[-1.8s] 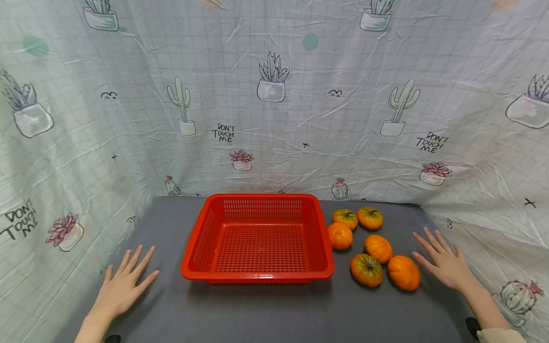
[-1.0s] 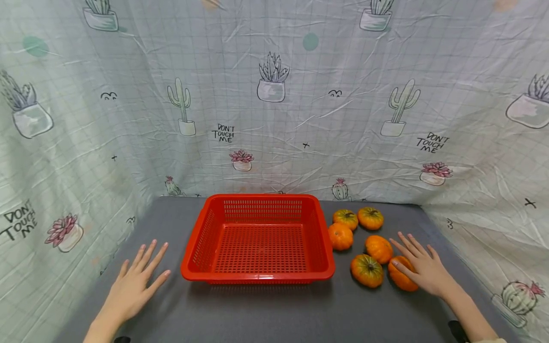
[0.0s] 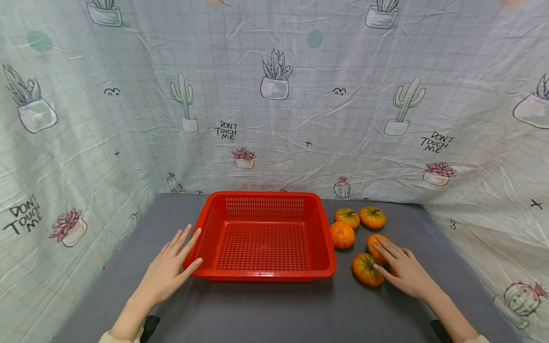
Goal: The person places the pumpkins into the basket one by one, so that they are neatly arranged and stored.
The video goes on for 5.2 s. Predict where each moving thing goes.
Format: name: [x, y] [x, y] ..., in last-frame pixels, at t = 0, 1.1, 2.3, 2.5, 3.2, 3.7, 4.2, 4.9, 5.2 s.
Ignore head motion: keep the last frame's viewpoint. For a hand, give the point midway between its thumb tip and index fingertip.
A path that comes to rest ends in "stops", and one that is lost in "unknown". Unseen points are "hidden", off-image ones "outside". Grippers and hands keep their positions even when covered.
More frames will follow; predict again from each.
small orange-green pumpkin: [368, 270] [368, 270] [368, 270] [368, 270] [366, 270] [366, 269] [366, 262] [352, 241] [346, 232]
right hand: [371, 257] [363, 268] [360, 270] [359, 272] [358, 270] [358, 270] [357, 264] [344, 240] [341, 231]

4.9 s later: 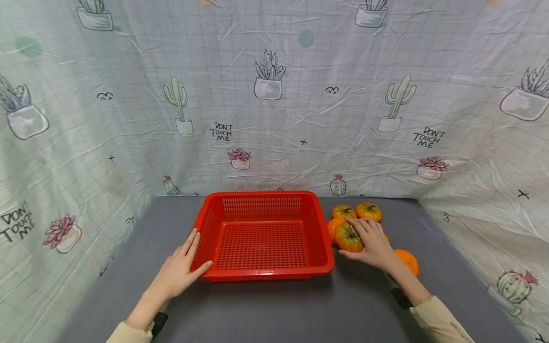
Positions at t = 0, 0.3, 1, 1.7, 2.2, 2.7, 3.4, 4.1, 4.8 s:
small orange-green pumpkin: [349, 237] [343, 229] [328, 220] [312, 209] [303, 208] [297, 210] [298, 212] [277, 224] [277, 224]
right hand: [341, 236] [338, 228] [322, 221] [307, 209] [299, 206] [291, 208] [291, 210] [292, 215] [290, 202]

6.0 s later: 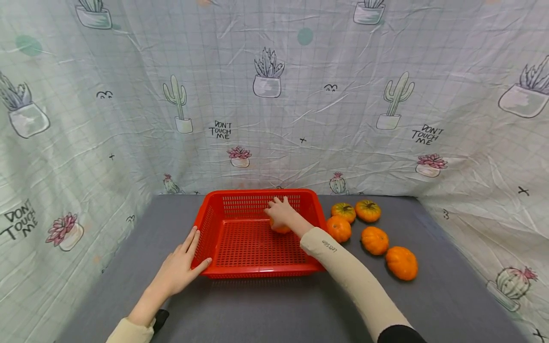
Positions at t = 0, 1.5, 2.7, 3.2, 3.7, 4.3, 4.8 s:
small orange-green pumpkin: [280, 223] [292, 219] stops
right hand: [266, 220] [303, 212] [377, 239] [390, 246] [390, 257] [393, 260] [394, 259]

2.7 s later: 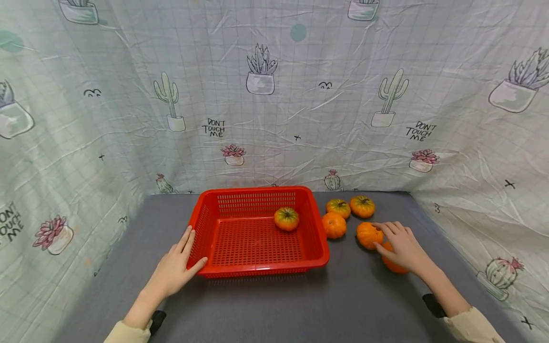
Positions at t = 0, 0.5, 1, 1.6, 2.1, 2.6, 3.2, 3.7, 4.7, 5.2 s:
small orange-green pumpkin: [395, 258] [395, 258] [395, 256] [396, 256] [397, 254] [391, 247] [378, 240] [366, 236] [337, 226] [325, 220]
right hand: [372, 237] [384, 244] [385, 255] [388, 258] [389, 257] [389, 251] [375, 239] [363, 238] [332, 227] [319, 222]

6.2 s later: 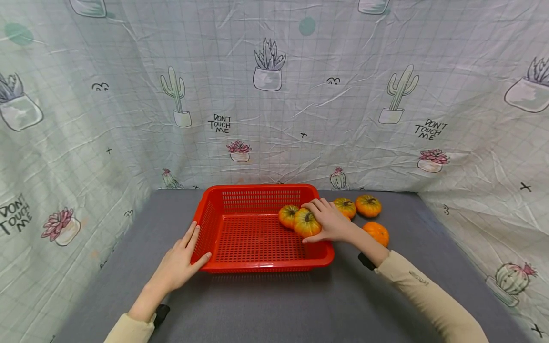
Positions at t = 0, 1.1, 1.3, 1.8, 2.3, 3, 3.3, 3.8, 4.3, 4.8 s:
small orange-green pumpkin: [308, 223] [299, 234] [299, 235] [299, 237] stops
right hand: [300, 225] [294, 236] [293, 237] [297, 236] [296, 236] [324, 228] [342, 226] [363, 228] [365, 230] [365, 235]

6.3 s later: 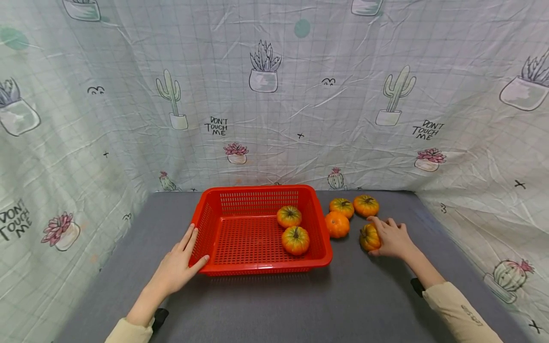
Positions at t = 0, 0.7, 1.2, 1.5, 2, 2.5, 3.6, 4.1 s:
small orange-green pumpkin: [371, 237] [372, 239] [373, 240] [368, 233] [351, 218] [330, 203] [265, 176] [257, 198]
right hand: [368, 238] [367, 239] [368, 242] [363, 233] [346, 218] [324, 204] [259, 174] [251, 197]

